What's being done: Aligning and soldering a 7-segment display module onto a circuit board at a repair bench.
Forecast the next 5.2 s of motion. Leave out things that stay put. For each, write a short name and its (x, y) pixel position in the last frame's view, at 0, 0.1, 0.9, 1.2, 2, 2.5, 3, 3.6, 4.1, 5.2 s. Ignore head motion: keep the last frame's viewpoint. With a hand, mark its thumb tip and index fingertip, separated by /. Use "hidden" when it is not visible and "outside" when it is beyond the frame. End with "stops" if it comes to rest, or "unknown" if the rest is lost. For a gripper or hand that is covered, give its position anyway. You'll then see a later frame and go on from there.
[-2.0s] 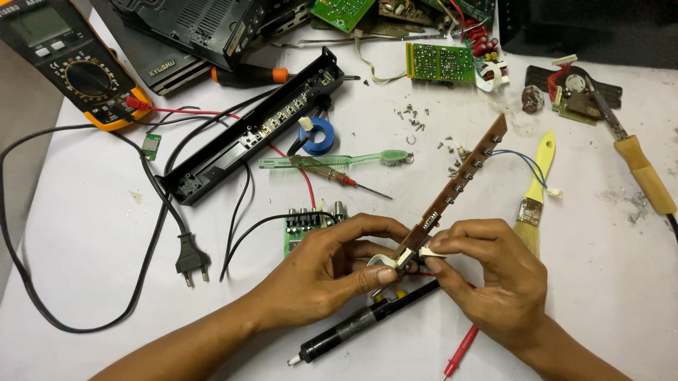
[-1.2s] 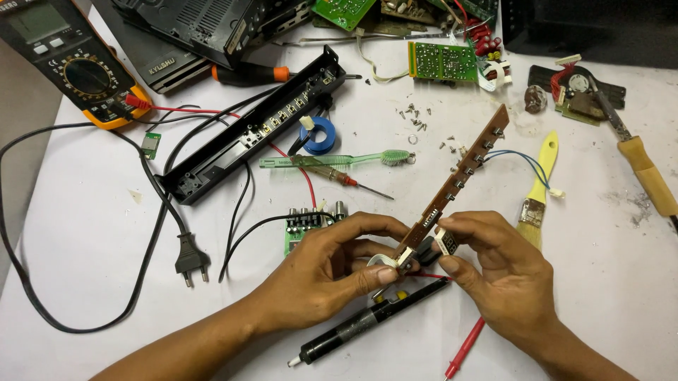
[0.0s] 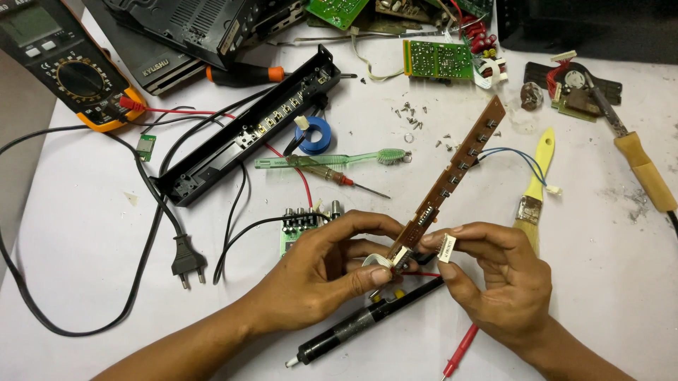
long narrow green and brown circuit board: (444, 184) (446, 183) (451, 191) (453, 192) (458, 193) (458, 196) (459, 197) (458, 200) (462, 202) (467, 199)
small white 7-segment display module: (446, 248) (448, 247) (435, 248) (431, 250) (428, 251) stops
left hand: (390, 276)/(404, 233) (390, 277)/(404, 234) (394, 284)/(415, 235) (395, 287)/(415, 235) (398, 293)/(416, 239) (399, 294)/(417, 240) (400, 296)/(416, 241) (401, 296)/(418, 241) (402, 298)/(417, 247) (401, 296)/(417, 247)
right hand: (442, 267)/(460, 232) (443, 265)/(463, 234) (434, 269)/(459, 235) (427, 269)/(456, 238) (425, 263)/(450, 241) (423, 263)/(444, 241) (424, 265)/(448, 245) (419, 264)/(442, 244) (419, 264)/(443, 246) (425, 270)/(444, 243)

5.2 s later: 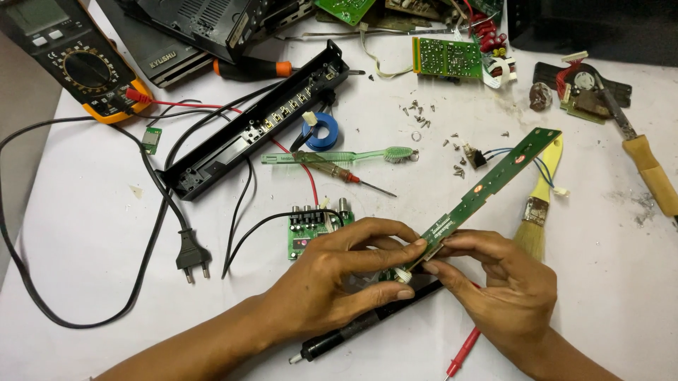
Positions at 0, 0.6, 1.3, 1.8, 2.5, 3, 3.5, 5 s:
long narrow green and brown circuit board: (477, 198) (485, 206) (490, 238) (496, 255) (496, 260) (495, 261) (476, 254) (485, 271)
small white 7-segment display module: (432, 253) (436, 258) (428, 275) (424, 279) (421, 282) hidden hidden (415, 255)
small green circuit board with RCA jacks: (317, 228) (317, 228) (317, 228) (317, 228) (317, 228) (304, 221) stops
left hand: (409, 294)/(425, 245) (410, 296)/(428, 255) (419, 297)/(426, 259) (414, 292)/(418, 273) (417, 297)/(415, 280) (411, 271)/(403, 281) (406, 276)/(400, 240) (405, 267)/(393, 254)
right hand: (431, 269)/(451, 242) (442, 267)/(474, 235) (433, 284)/(446, 253) (432, 285)/(452, 264) (431, 292)/(453, 262) (456, 299)/(445, 248) (468, 269)/(456, 230) (430, 275)/(448, 256)

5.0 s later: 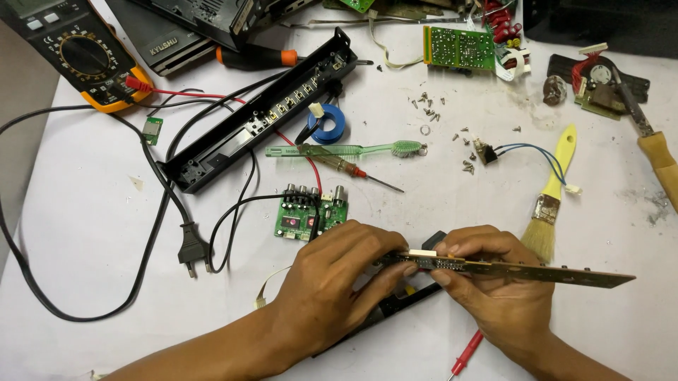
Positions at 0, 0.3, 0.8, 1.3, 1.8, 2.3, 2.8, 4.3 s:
long narrow green and brown circuit board: (496, 271) (497, 274) (495, 274) (488, 279) (483, 275) (482, 261) (484, 266) (445, 238)
small white 7-segment display module: (423, 253) (424, 256) (422, 259) (415, 261) (412, 262) (418, 253) (420, 258) hidden
left hand: (413, 266)/(401, 253) (416, 271)/(404, 259) (415, 272)/(403, 268) (420, 278)/(391, 266) (417, 270)/(387, 274) (413, 275)/(401, 254) (418, 279)/(401, 261) (383, 234)/(389, 232)
right hand: (437, 273)/(456, 254) (434, 277)/(458, 258) (431, 277)/(458, 262) (422, 287)/(448, 265) (423, 286)/(447, 263) (437, 276)/(453, 255) (430, 277)/(452, 258) (472, 270)/(437, 243)

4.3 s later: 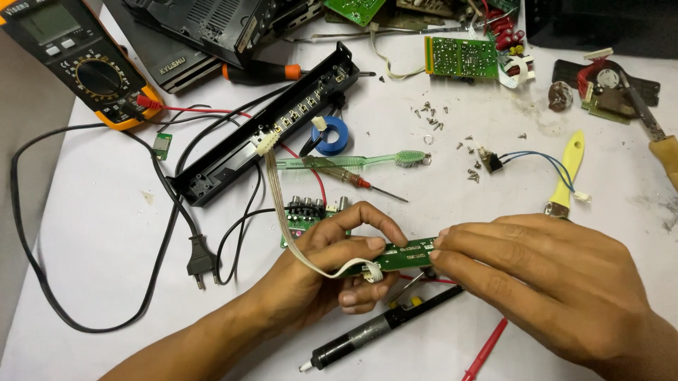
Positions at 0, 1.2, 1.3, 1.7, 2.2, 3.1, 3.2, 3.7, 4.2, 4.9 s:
long narrow green and brown circuit board: (447, 250) (440, 263) (439, 263) (436, 266) (438, 263) (440, 268) stops
left hand: (385, 246)/(391, 244) (384, 255)/(389, 260) (382, 257)/(387, 261) (379, 259)/(384, 264) (381, 255)/(403, 252) (383, 260)/(418, 255) (383, 263)/(417, 266) (382, 267)/(420, 256) (383, 264)/(405, 266) (384, 268)/(403, 272)
right hand: (473, 283)/(438, 256) (453, 290)/(429, 266) (460, 293)/(429, 268) (465, 304)/(423, 268) (460, 297)/(429, 265) (463, 301)/(432, 275) (468, 325)/(429, 275) (477, 351)/(422, 277) (471, 372)/(422, 275) (449, 289)/(409, 272)

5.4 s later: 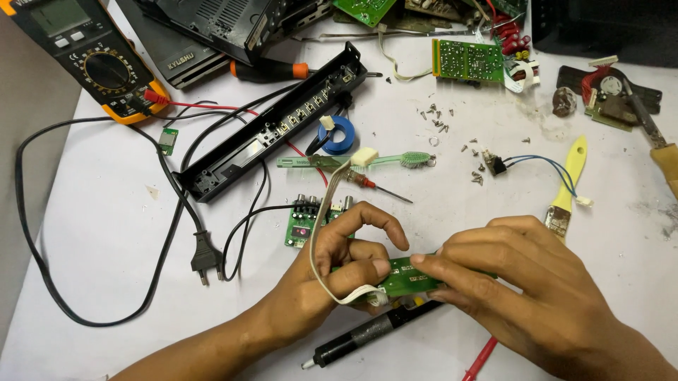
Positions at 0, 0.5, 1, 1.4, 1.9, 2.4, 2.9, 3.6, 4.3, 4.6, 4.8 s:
long narrow green and brown circuit board: (451, 270) (448, 270) (447, 269) (450, 268) (450, 268) (458, 265) (458, 264) (446, 262) (448, 257) (444, 246) (443, 235)
left hand: (387, 266)/(399, 246) (394, 270)/(396, 257) (388, 267)/(390, 254) (389, 269)/(389, 255) (390, 278)/(383, 254) (393, 275)/(385, 246) (391, 272)/(382, 249) (391, 263)/(384, 241) (389, 259)/(378, 237) (379, 251)/(378, 226) (369, 212)/(372, 208)
right hand: (435, 291)/(421, 259) (448, 273)/(414, 267) (437, 279)/(429, 261) (437, 280)/(430, 263) (444, 295)/(437, 259) (441, 298)/(444, 254) (443, 290)/(446, 248) (476, 309)/(427, 274) (453, 277)/(448, 234) (458, 267)/(432, 223) (455, 255)/(438, 211)

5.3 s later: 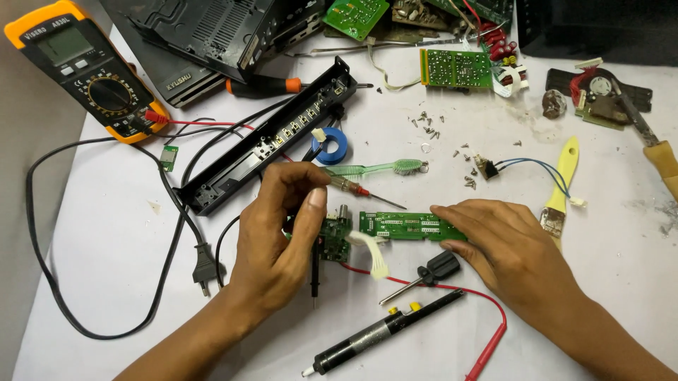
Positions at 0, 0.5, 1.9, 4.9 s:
long narrow green and brown circuit board: (436, 226) (444, 227) (454, 239) (454, 239)
soldering iron with wooden handle: (657, 152) (657, 152) (659, 164) outside
left hand: (317, 195)/(323, 184) (347, 216)/(352, 207) (392, 266)/(394, 246) (341, 155)/(332, 131)
right hand: (446, 246)/(438, 208) (458, 245)/(450, 206) outside outside

